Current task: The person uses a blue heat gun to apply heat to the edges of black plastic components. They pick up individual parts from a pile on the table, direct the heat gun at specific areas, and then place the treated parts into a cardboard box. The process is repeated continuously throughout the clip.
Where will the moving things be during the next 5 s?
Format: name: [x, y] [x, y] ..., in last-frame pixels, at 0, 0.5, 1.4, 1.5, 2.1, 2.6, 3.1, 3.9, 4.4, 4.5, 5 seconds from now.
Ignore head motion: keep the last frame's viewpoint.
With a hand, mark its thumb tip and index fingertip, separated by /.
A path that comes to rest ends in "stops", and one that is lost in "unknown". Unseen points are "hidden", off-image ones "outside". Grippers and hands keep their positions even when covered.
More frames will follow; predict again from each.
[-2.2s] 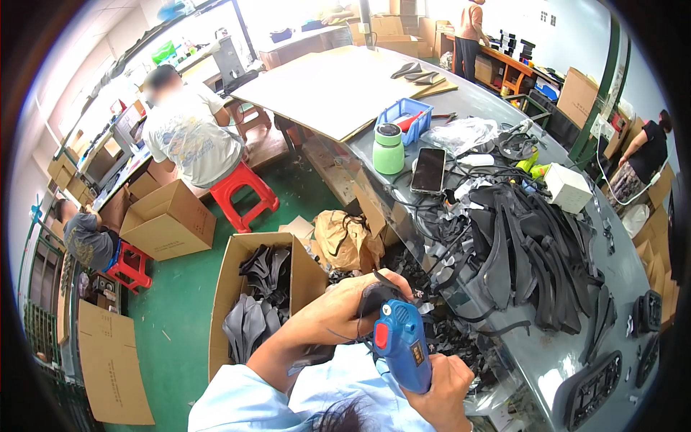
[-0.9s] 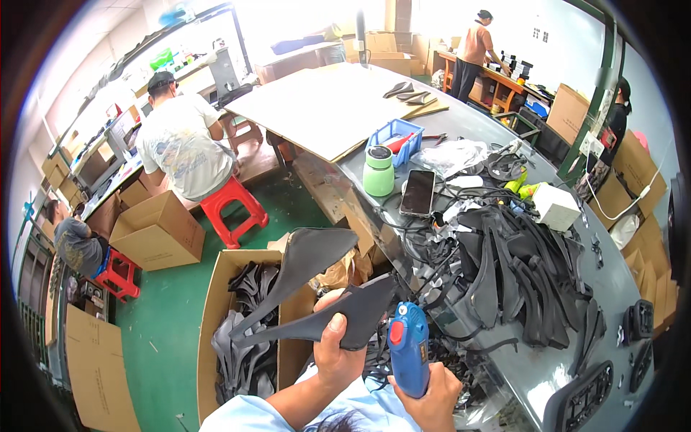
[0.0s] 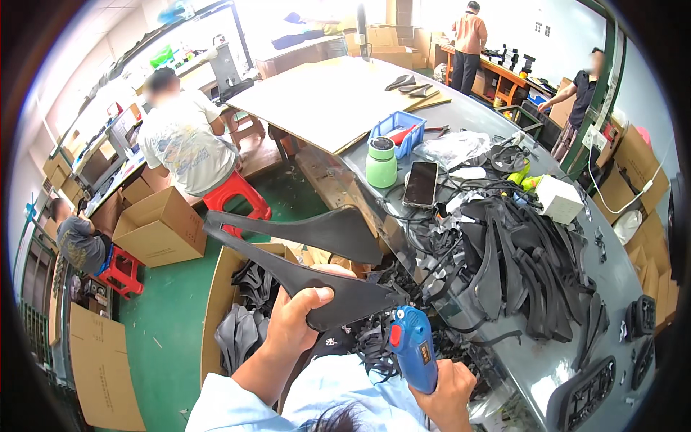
blue heat gun: [413, 349] [404, 352] [423, 342] [425, 345] [456, 352] [487, 361] [525, 346] [519, 313] [406, 345] stops
black V-shaped plastic part: [318, 270] [309, 267] [240, 338] [240, 338] hidden hidden hidden hidden hidden hidden hidden
black V-shaped plastic part: hidden hidden hidden hidden hidden [555, 277] [581, 250] [436, 311] [395, 276] [393, 278] [404, 284]
left hand: [323, 295]/[344, 272] [343, 311]/[359, 290] [269, 326]/[272, 326] [288, 315]/[291, 315] [529, 285]/[529, 280] [548, 292]/[553, 288] [562, 259]/[555, 254] [391, 289]/[431, 297] [341, 337]/[384, 286] [341, 341]/[387, 291] [361, 352]/[379, 294]
right hand: [414, 379]/[434, 373] [405, 383]/[426, 374] [408, 377]/[433, 366] [408, 377]/[434, 368] [432, 375]/[457, 378] [459, 373]/[475, 379] [495, 353]/[504, 355] [468, 342]/[481, 339] [387, 380]/[421, 370] stops

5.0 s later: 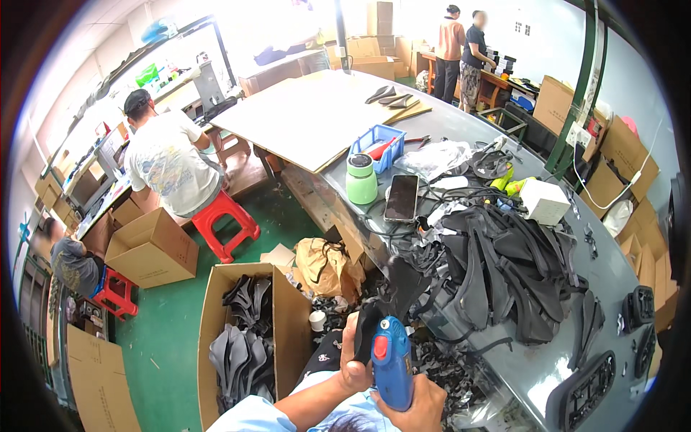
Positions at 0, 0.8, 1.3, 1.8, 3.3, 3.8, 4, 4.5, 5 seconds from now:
blue heat gun: [392, 363] [505, 314] [483, 306] [486, 310] [407, 358] [403, 360] [402, 362] [400, 362] [394, 368]
black V-shaped plastic part: [387, 302] [404, 344] [381, 355] [367, 347] [287, 314] [286, 320] [284, 321] [293, 263] [338, 307]
left hand: [347, 371]/[363, 313] [409, 380]/[414, 389] [370, 341]/[397, 330] [383, 338]/[410, 321] [363, 309]/[370, 286] [357, 312]/[357, 289] [363, 315]/[365, 293] [366, 327]/[376, 305] [382, 333]/[393, 314]
right hand: [375, 396]/[410, 389] [447, 349]/[461, 339] [441, 347]/[453, 327] [438, 340]/[467, 334] [404, 388]/[429, 385] [397, 394]/[425, 387] [393, 398]/[423, 388] [402, 393]/[427, 386] [389, 405]/[416, 395]

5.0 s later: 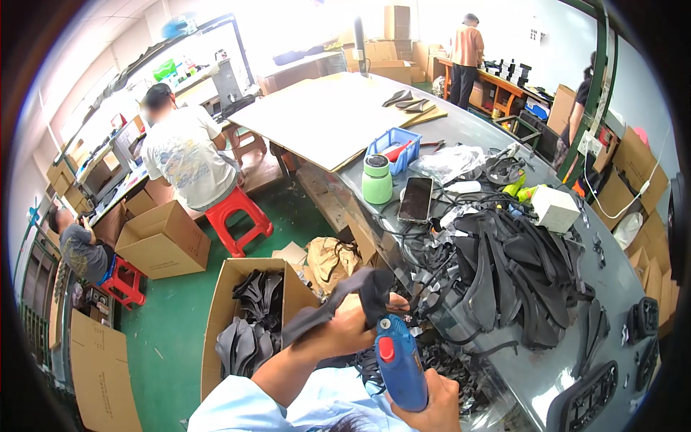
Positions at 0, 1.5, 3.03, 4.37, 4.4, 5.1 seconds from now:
black V-shaped plastic part: [348, 299] [307, 338] [292, 296] [325, 313] [325, 313] [346, 312]
left hand: [389, 327]/[401, 309] [350, 313]/[350, 289] [369, 334]/[387, 318] [357, 306]/[353, 281] [357, 306]/[354, 281] [369, 326]/[385, 303]
right hand: [392, 399]/[420, 390] [386, 399]/[423, 387] [395, 400]/[420, 393] [380, 388]/[411, 382] [383, 387]/[412, 381] [389, 390]/[412, 380]

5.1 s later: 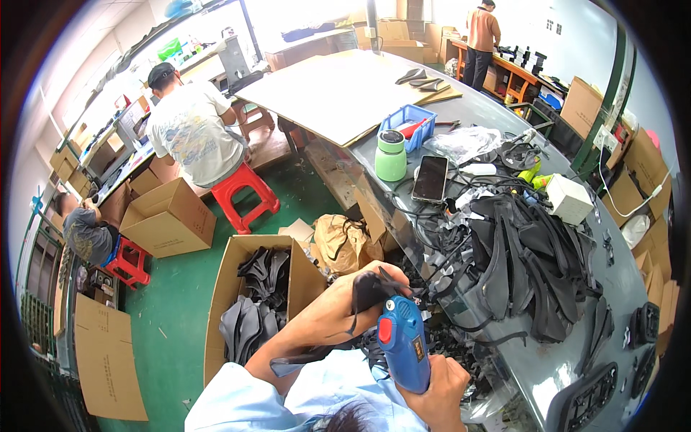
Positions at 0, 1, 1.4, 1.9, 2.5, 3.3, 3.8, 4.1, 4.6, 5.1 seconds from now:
blue heat gun: [404, 343] [483, 299] [420, 330] [421, 336] [413, 342] [426, 337] [423, 339] [449, 351] [487, 365] [576, 357]
black V-shaped plastic part: [365, 297] [396, 300] [328, 269] [323, 265] [309, 246] [232, 315] [249, 324] hidden hidden hidden
left hand: [384, 311]/[402, 286] [386, 310]/[405, 293] [334, 295]/[350, 270] [339, 301]/[359, 277] [341, 278]/[358, 263] [249, 305]/[249, 307] [335, 280]/[336, 279] [490, 263]/[488, 262] [538, 300]/[558, 289] [547, 298]/[567, 292]
right hand: [399, 378]/[424, 368] [434, 339]/[456, 328] [398, 366]/[435, 361] [403, 370]/[437, 365] [414, 375]/[435, 366] [410, 369]/[439, 361] [405, 372]/[438, 368] [428, 377]/[455, 380] [458, 377]/[477, 382] [568, 347]/[567, 346]

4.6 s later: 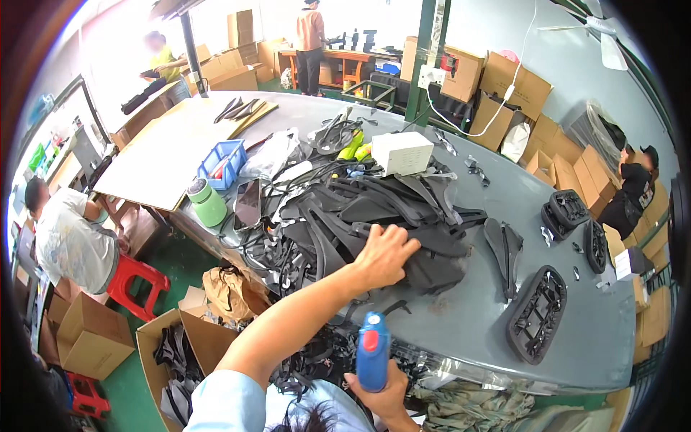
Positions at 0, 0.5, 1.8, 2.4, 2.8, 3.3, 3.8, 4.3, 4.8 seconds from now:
blue heat gun: [373, 352] [477, 297] [457, 312] [450, 321] [454, 321] [399, 300] [313, 321] [259, 384] [249, 378]
black V-shaped plastic part: [430, 198] [430, 198] [430, 198] [433, 191] [422, 217] [334, 320] [265, 345] [223, 324] [237, 323]
left hand: [400, 265]/[416, 244] [404, 260]/[426, 243] [400, 270]/[395, 266] [466, 204]/[464, 212] [394, 251]/[389, 231] [314, 377]/[319, 358] [189, 364]/[224, 344] [183, 395]/[209, 342] [195, 389]/[204, 344]
right hand: [348, 376]/[372, 372] [457, 294]/[461, 291] [425, 324]/[438, 318] [421, 335]/[431, 334] [419, 336]/[432, 328] [356, 334]/[380, 314] [287, 370]/[310, 347] [266, 419]/[287, 400] [255, 414]/[275, 394]

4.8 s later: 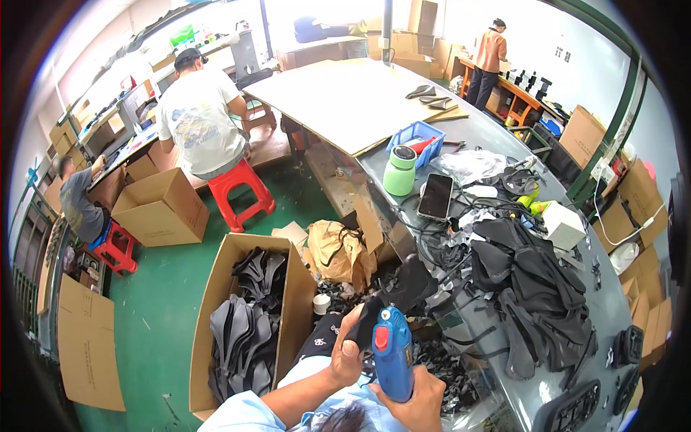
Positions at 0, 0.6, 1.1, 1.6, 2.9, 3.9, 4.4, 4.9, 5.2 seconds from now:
blue heat gun: [392, 354] [483, 290] [434, 310] [391, 345] [399, 347] [388, 353] [398, 354] [372, 362] [398, 350]
black V-shaped plastic part: [393, 297] [407, 338] [340, 319] [309, 312] [294, 301] [338, 277] [340, 314] [329, 299] [311, 321]
left hand: [344, 346]/[369, 305] [360, 364]/[379, 356] [362, 310]/[390, 291] [337, 305]/[341, 270] [358, 294]/[356, 273] [375, 320]/[388, 292] [387, 335]/[391, 322] [347, 280]/[358, 256] [344, 291]/[346, 265]
right hand: [373, 388]/[408, 379] [434, 330]/[450, 319] [399, 355]/[424, 341] [376, 382]/[410, 372] [392, 380]/[420, 372] [384, 390]/[411, 373] [382, 393]/[413, 377] [372, 397]/[396, 380] [382, 391]/[418, 376]

